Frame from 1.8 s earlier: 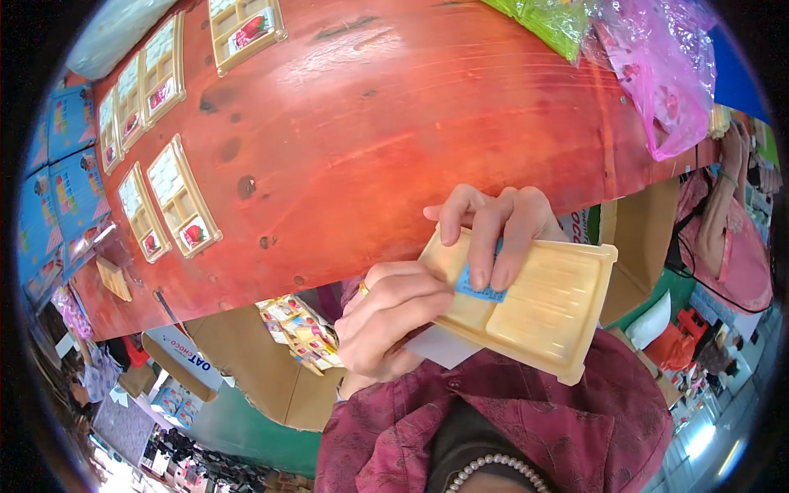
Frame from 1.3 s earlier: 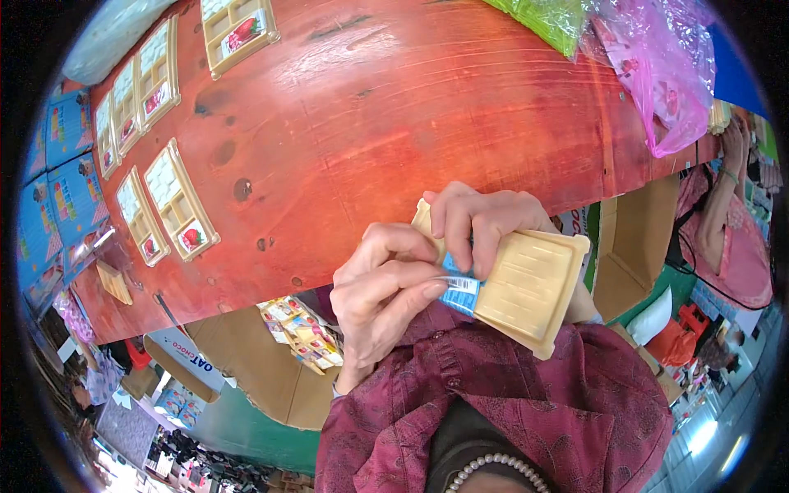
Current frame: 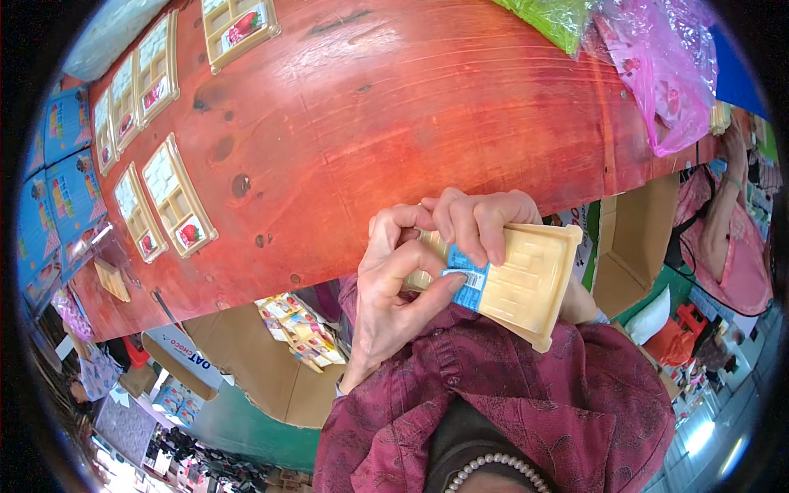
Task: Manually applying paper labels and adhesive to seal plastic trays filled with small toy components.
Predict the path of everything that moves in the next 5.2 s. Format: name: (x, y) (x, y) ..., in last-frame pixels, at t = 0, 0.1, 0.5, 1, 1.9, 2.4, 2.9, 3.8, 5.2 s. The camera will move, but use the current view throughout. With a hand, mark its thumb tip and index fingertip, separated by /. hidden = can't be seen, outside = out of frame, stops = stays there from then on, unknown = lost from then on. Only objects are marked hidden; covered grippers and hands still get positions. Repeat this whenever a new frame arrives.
beige toy tray with blue label: (496, 279) (495, 276) (487, 273) (417, 219) (350, 248) (309, 325) (266, 332) hidden hidden
blue paper label strip: (466, 279) (467, 279) (458, 283) (416, 250) (361, 274) (335, 339) (268, 330) hidden hidden
beige toy tray with white pieces: (179, 196) (179, 196) (179, 196) (179, 196) (179, 196) (179, 196) (179, 196) (179, 196) (241, 156)
left hand: (462, 283)/(443, 278) (458, 279)/(436, 275) (441, 269)/(420, 257) (396, 267)/(394, 240) (336, 272)/(346, 248) (315, 347)/(304, 315) (272, 329)/(277, 319) (277, 285)/(270, 275) (270, 187)/(226, 165)
right hand: (524, 252)/(506, 264) (534, 248)/(506, 265) (550, 230)/(495, 260) (444, 248)/(438, 170) (431, 236)/(418, 164) (410, 287)/(386, 223) (405, 273)/(383, 243) (606, 191)/(616, 167) (561, 192)/(553, 178)

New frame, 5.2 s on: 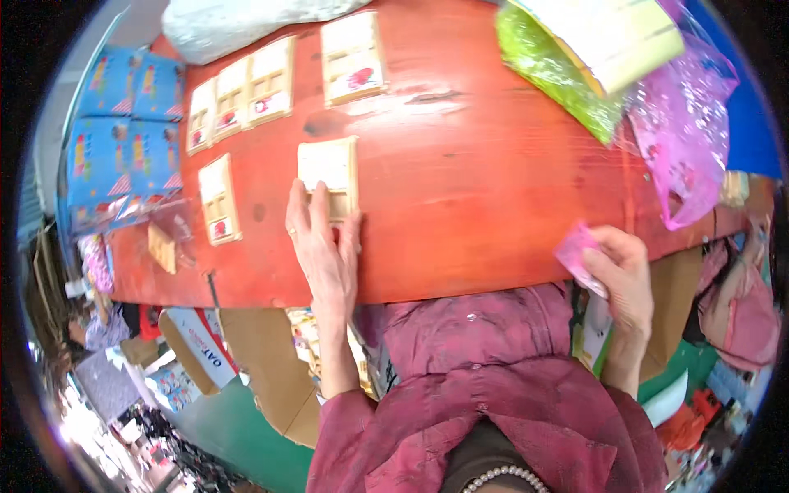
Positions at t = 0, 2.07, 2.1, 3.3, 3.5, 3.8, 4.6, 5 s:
beige toy tray with white pieces: (329, 185) (447, 200) (447, 200) (447, 200) (447, 200) (447, 200) (411, 242) (395, 277)
pink paper label strip: (579, 256) (507, 254) (506, 256) (437, 227) (441, 220) (440, 216) (411, 259) (397, 293)
left hand: (351, 217)/(319, 188) (472, 289)/(464, 258) (472, 289)/(463, 259) (388, 208)/(382, 205) (394, 200)/(388, 199) (396, 195)/(388, 198) (367, 253)/(361, 257) (362, 303)/(360, 307)
right hand: (581, 255)/(577, 245) (567, 245)/(575, 221) (568, 248)/(577, 225) (488, 237)/(495, 233) (488, 228)/(498, 230) (485, 223)/(497, 230) (456, 248)/(474, 246) (434, 273)/(449, 268)

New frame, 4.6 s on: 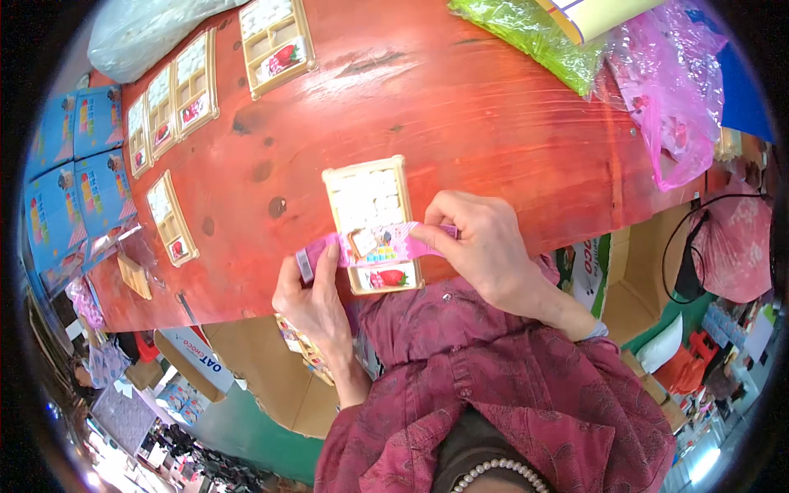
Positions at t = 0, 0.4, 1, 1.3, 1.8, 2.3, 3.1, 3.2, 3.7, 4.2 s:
beige toy tray with white pieces: (374, 227) (362, 265) (364, 275) (369, 297) (357, 283) (464, 344) (466, 326) (467, 328) (464, 317) (458, 316)
pink paper label strip: (376, 245) (367, 282) (372, 289) (378, 313) (376, 309) (434, 319) (443, 323) (441, 325) (442, 315) (434, 313)
left hand: (330, 244)/(324, 249) (334, 295)/(333, 299) (350, 306)/(337, 285) (348, 325)/(341, 302) (347, 326)/(329, 332) (395, 388)/(385, 368) (443, 339)/(422, 310) (440, 334)/(422, 304) (444, 316)/(441, 287) (445, 303)/(431, 282)
right hand: (423, 228)/(443, 224) (403, 258)/(419, 250) (403, 264)/(416, 253) (397, 302)/(399, 287) (407, 300)/(418, 283) (454, 320)/(444, 304) (460, 333)/(451, 318) (456, 324)/(449, 304) (453, 314)/(455, 292) (445, 312)/(453, 293)

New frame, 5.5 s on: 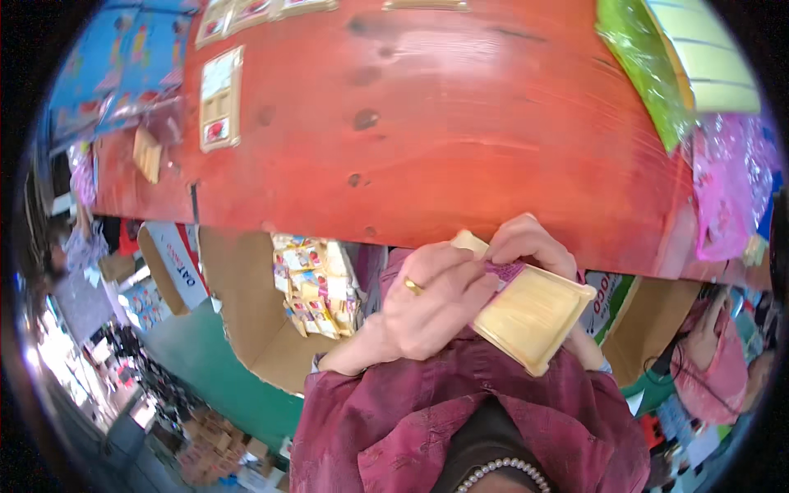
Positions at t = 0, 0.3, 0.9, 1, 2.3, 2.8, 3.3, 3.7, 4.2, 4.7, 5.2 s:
beige toy tray with white pieces: (512, 302) (266, 277) hidden hidden hidden hidden hidden hidden hidden hidden hidden
pink paper label strip: (502, 274) (276, 285) hidden hidden hidden hidden hidden hidden hidden hidden hidden
beige toy tray with white pieces: (221, 99) (221, 99) (221, 99) (221, 99) (347, 75) (354, 73) stops
pink and yellow label sheets: (705, 52) (705, 52) (705, 52) (705, 52) (700, 39) hidden (596, 131) (576, 154) (567, 133) (540, 105) (593, 128)
left hand: (469, 300)/(486, 278) (257, 300)/(256, 276) (266, 263)/(258, 259) (253, 256)/(243, 252) (366, 117)/(328, 82) (404, 123)/(392, 83) (462, 107)/(460, 62) (501, 121)/(508, 116) (486, 100)/(502, 93) (440, 108)/(456, 87) (429, 187)/(426, 152)
right hand: (491, 285)/(495, 261) (487, 256)/(480, 228) (486, 238)/(482, 224) (486, 237)/(481, 224) (696, 102)/(704, 72) unknown

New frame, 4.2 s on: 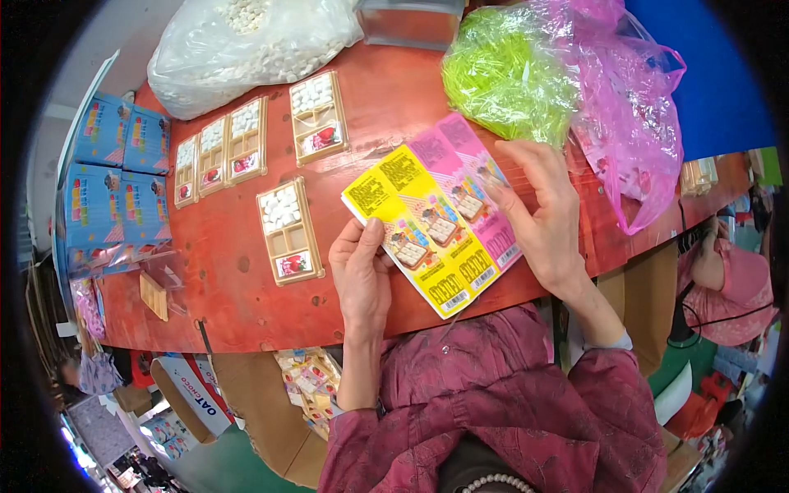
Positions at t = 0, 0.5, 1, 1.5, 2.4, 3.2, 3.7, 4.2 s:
pink and yellow label sheets: (438, 216) (415, 203) (456, 201) (486, 252) (491, 273) (509, 241) (509, 245) (519, 250)
left hand: (372, 221)/(384, 209) (346, 238)/(353, 218) (354, 296)/(348, 272) (431, 221)/(437, 213) (426, 245)/(432, 241) (454, 275)/(464, 264) (431, 258)/(455, 263) (443, 277)/(463, 275)
right hand: (503, 187)/(509, 149) (513, 248)/(504, 223) (538, 225)/(522, 207) (526, 189)/(507, 174) (446, 258)/(445, 223) (470, 271)/(468, 250) (464, 268)/(460, 249) (471, 283)/(468, 269)

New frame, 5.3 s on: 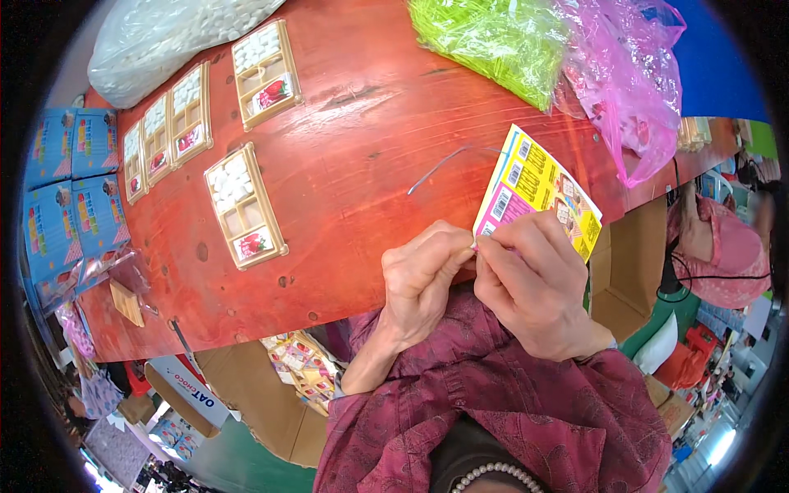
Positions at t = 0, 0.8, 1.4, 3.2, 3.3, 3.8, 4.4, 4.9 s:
pink and yellow label sheets: (540, 207) (540, 212) (531, 212) (446, 178) (449, 177) (442, 180) (477, 178) (487, 205)
left hand: (474, 250)/(476, 244) (467, 247)/(477, 244) (454, 247)/(467, 254) (332, 228)/(346, 226) (333, 229)/(348, 225) (339, 231)/(350, 224) (405, 246)/(411, 241) (429, 245)/(432, 241)
right hand: (488, 260)/(490, 247) (488, 254)/(485, 241) (476, 249)/(473, 233) unknown

